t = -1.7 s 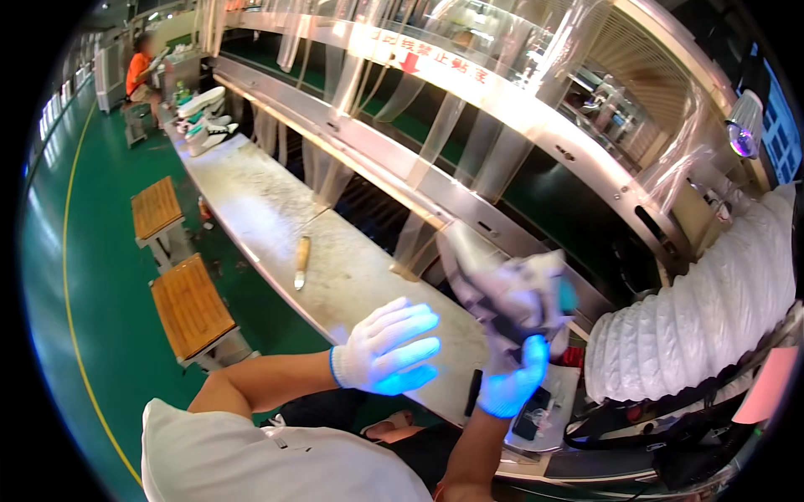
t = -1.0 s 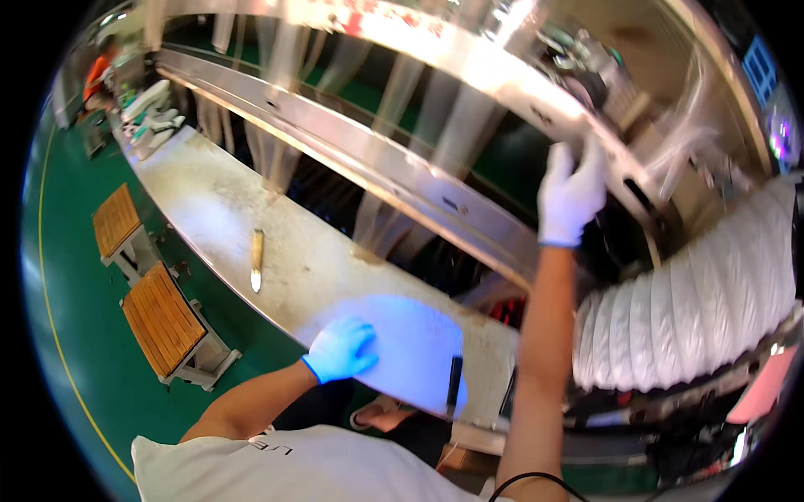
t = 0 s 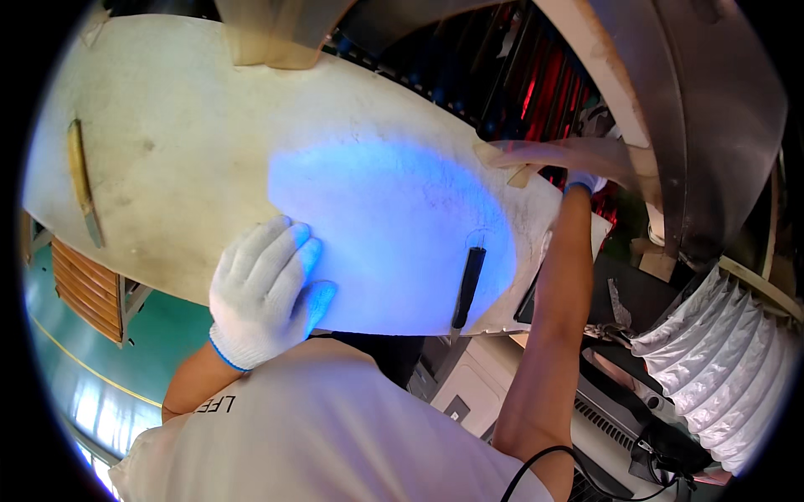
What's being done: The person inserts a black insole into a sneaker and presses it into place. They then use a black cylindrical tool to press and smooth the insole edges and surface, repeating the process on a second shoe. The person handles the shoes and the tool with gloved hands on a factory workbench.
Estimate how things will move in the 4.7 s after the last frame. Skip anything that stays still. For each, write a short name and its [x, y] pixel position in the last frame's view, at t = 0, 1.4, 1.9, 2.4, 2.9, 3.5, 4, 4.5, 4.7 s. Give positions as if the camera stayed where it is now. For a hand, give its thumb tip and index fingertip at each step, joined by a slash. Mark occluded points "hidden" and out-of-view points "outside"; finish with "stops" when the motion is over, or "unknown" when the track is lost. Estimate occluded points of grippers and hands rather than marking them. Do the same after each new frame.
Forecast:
grey sneaker upper on green last: [598, 131] [374, 250] [374, 250] [374, 250] [329, 258] [448, 366] [431, 364] [422, 421] [422, 418]
black shoe sole: hidden [775, 261] [668, 300] [481, 325] [436, 283] [470, 425] [425, 442] [420, 472] [419, 473]
left hand: [321, 282]/[311, 244] [730, 257]/[767, 246] [721, 184]/[728, 165] [382, 343]/[425, 332] [341, 313]/[294, 235] [414, 391]/[454, 349] [398, 378]/[415, 387] [405, 454]/[383, 442] [407, 447]/[374, 446]
right hand: [579, 130]/[600, 131] [471, 239]/[493, 223] [472, 233]/[492, 220] [450, 294]/[494, 279] [387, 323]/[415, 312] [443, 403]/[474, 397] [441, 404]/[460, 392] [404, 432]/[423, 427] [393, 430]/[418, 432]

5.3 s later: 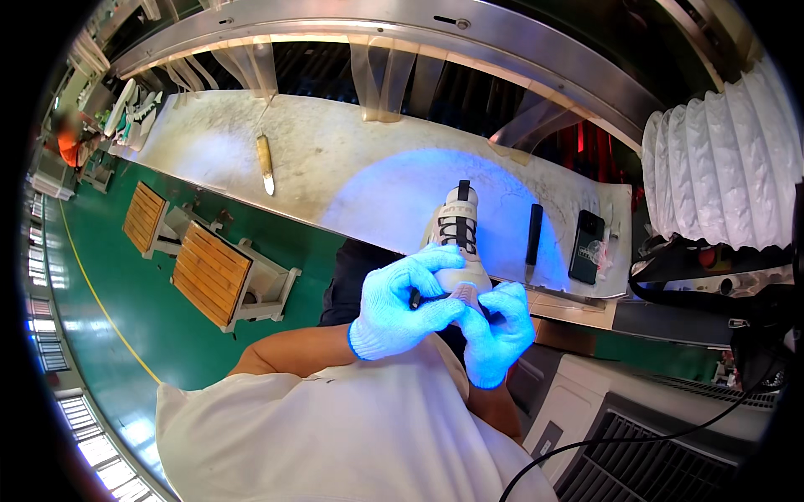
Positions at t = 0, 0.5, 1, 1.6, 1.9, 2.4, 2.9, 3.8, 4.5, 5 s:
grey sneaker upper on green last: [457, 238] [458, 242] [464, 237] [464, 232] [456, 222] [436, 227] [433, 218] [425, 211] [421, 196] [426, 196]
black shoe sole: [462, 297] [457, 299] [463, 298] [467, 285] [448, 269] [439, 276] [438, 262] [427, 257] [422, 225] [416, 233]
left hand: [460, 306]/[429, 299] [440, 304]/[427, 273] [436, 292]/[450, 267] [433, 292]/[442, 256] [408, 274]/[426, 244] [405, 270]/[410, 227] [397, 263]/[397, 222] [385, 250]/[390, 214] [383, 223]/[390, 196] [414, 233]/[384, 195]
right hand: [455, 300]/[476, 304] [437, 299]/[483, 272] [427, 301]/[478, 258] [416, 284]/[472, 237] [402, 269]/[452, 230] [389, 274]/[446, 237] [385, 264]/[437, 228] [381, 263]/[430, 224] [379, 247]/[425, 200] [383, 239]/[430, 193]

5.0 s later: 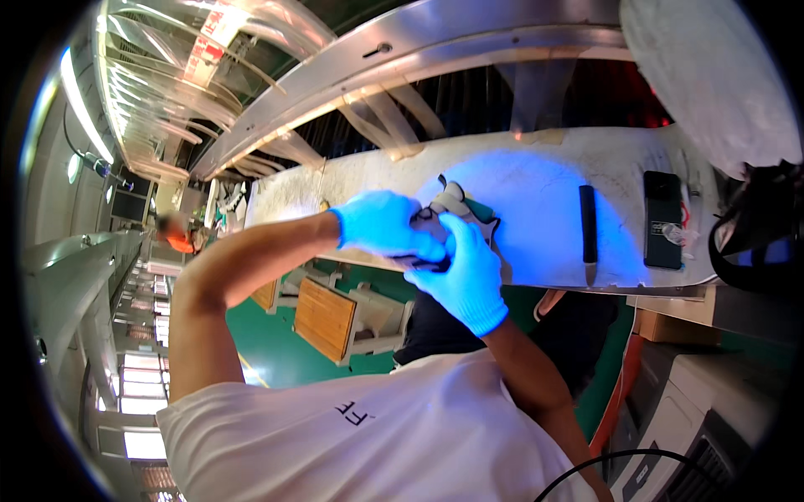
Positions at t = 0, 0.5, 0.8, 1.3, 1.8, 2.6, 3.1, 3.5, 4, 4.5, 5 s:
grey sneaker upper on green last: [446, 218] [443, 240] [444, 237] [440, 236] [446, 229] [502, 244] [461, 280] [418, 281] [460, 283] [475, 293] [462, 284]
black shoe sole: [421, 262] [422, 275] [420, 273] [437, 278] [420, 270] [521, 267] [455, 321] [403, 337] [454, 364] [475, 364] [464, 354]
left hand: [434, 260]/[413, 228] [397, 286]/[420, 242] [392, 286]/[420, 244] [429, 283]/[418, 243] [451, 266]/[422, 248] [498, 321]/[499, 282] [473, 353]/[456, 310] [412, 358]/[391, 336] [460, 372]/[448, 356] [482, 376]/[482, 341] [467, 380]/[474, 337]
right hand: [412, 271]/[444, 215] [432, 296]/[465, 244] [431, 292]/[465, 241] [425, 286]/[457, 234] [422, 279]/[455, 225] [507, 314]/[542, 269] [429, 331]/[444, 283] [379, 346]/[404, 294] [435, 371]/[451, 324] [468, 375]/[480, 346] [457, 364]/[460, 339]

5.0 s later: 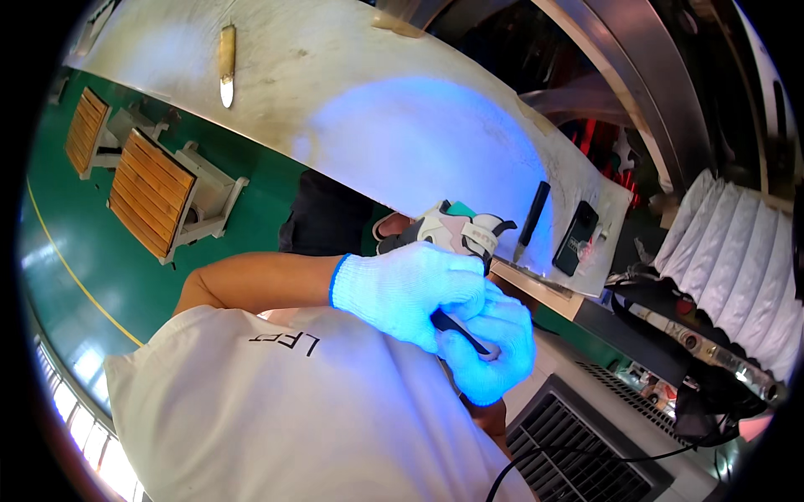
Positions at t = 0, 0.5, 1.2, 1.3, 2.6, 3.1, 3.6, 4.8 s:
grey sneaker upper on green last: [455, 245] [452, 239] [448, 171] [451, 171] [466, 172] [459, 160] [448, 185] [529, 199]
black shoe sole: [452, 326] [439, 306] [470, 249] [470, 249] [463, 233] [459, 224] [428, 216] [561, 222]
left hand: [446, 350]/[464, 309] [428, 329]/[419, 292] [463, 263]/[493, 225] [462, 258]/[492, 222] [439, 247]/[491, 217] [443, 245]/[503, 216] [472, 216]/[518, 169] [504, 237]/[532, 172]
right hand: [437, 334]/[468, 317] [429, 330]/[471, 288] [456, 278]/[487, 236] [455, 274]/[486, 231] [450, 249]/[482, 214] [463, 232]/[476, 203] [479, 212]/[491, 201] [573, 269]/[583, 178]

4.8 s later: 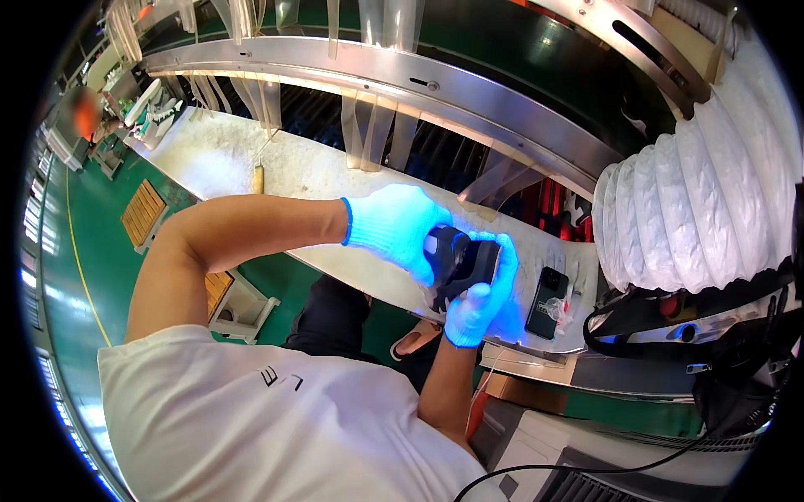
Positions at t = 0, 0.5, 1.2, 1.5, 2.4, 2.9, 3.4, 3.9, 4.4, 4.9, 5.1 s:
grey sneaker upper on green last: [442, 254] [437, 265] [465, 247] [447, 255] [410, 288] [381, 329] [382, 325] [383, 325] [386, 328] [388, 327] [409, 310]
black shoe sole: [477, 266] [449, 297] [440, 292] [420, 299] [399, 349] [364, 364] [364, 362] [365, 357] [369, 357] [375, 355] [380, 367]
left hand: [428, 285]/[449, 238] [403, 284]/[455, 258] [419, 321]/[438, 235] [431, 309]/[429, 242] [407, 341]/[397, 280] [358, 374]/[365, 323] [360, 368]/[351, 344] [360, 369]/[349, 340] [362, 371]/[360, 336] [375, 376]/[388, 312] [388, 366]/[395, 288]
right hand: [482, 292]/[500, 231] [488, 317]/[499, 245] [422, 300]/[459, 262] [428, 322]/[474, 274] [380, 357]/[417, 332] [358, 374]/[383, 351] [362, 373]/[380, 350] [363, 365]/[380, 347] [364, 366]/[382, 349] [364, 367]/[408, 318] [367, 367]/[439, 297]

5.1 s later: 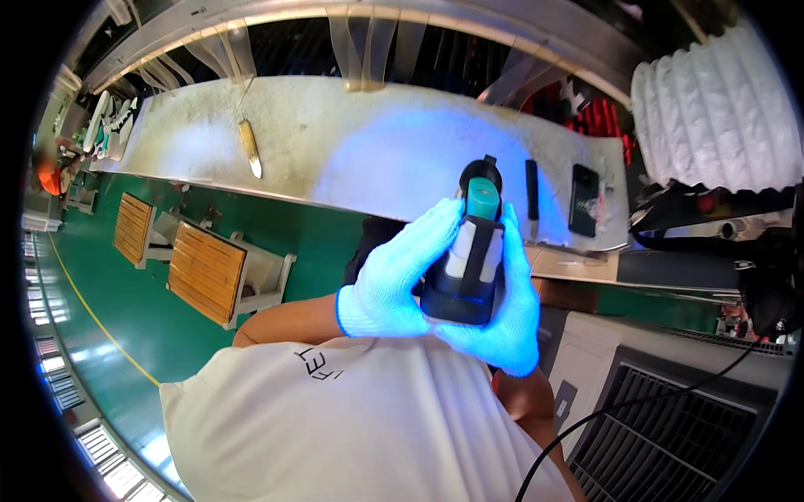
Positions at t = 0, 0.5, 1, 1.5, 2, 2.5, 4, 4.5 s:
grey sneaker upper on green last: [474, 232] [470, 225] [477, 229] [479, 229] [399, 202] [389, 179] stops
black shoe sole: [456, 304] [450, 286] [452, 284] [457, 283] [406, 245] [400, 211] [396, 214] [404, 208]
black cylindrical tool: [531, 193] [531, 193] [531, 193] [531, 193] [531, 193] [487, 193] [470, 168] [463, 158]
left hand: [461, 300]/[460, 210] [466, 292]/[466, 200] [468, 287]/[472, 210] [463, 281]/[469, 213] [398, 268]/[347, 171] [385, 248]/[356, 157] [386, 221]/[364, 156] [393, 213]/[361, 157]
right hand: [436, 306]/[501, 211] [459, 297]/[494, 209] [460, 288]/[498, 215] [445, 283]/[502, 213] [490, 196]/[527, 166] [478, 173]/[479, 175] [472, 133]/[472, 152] [460, 121]/[464, 132]

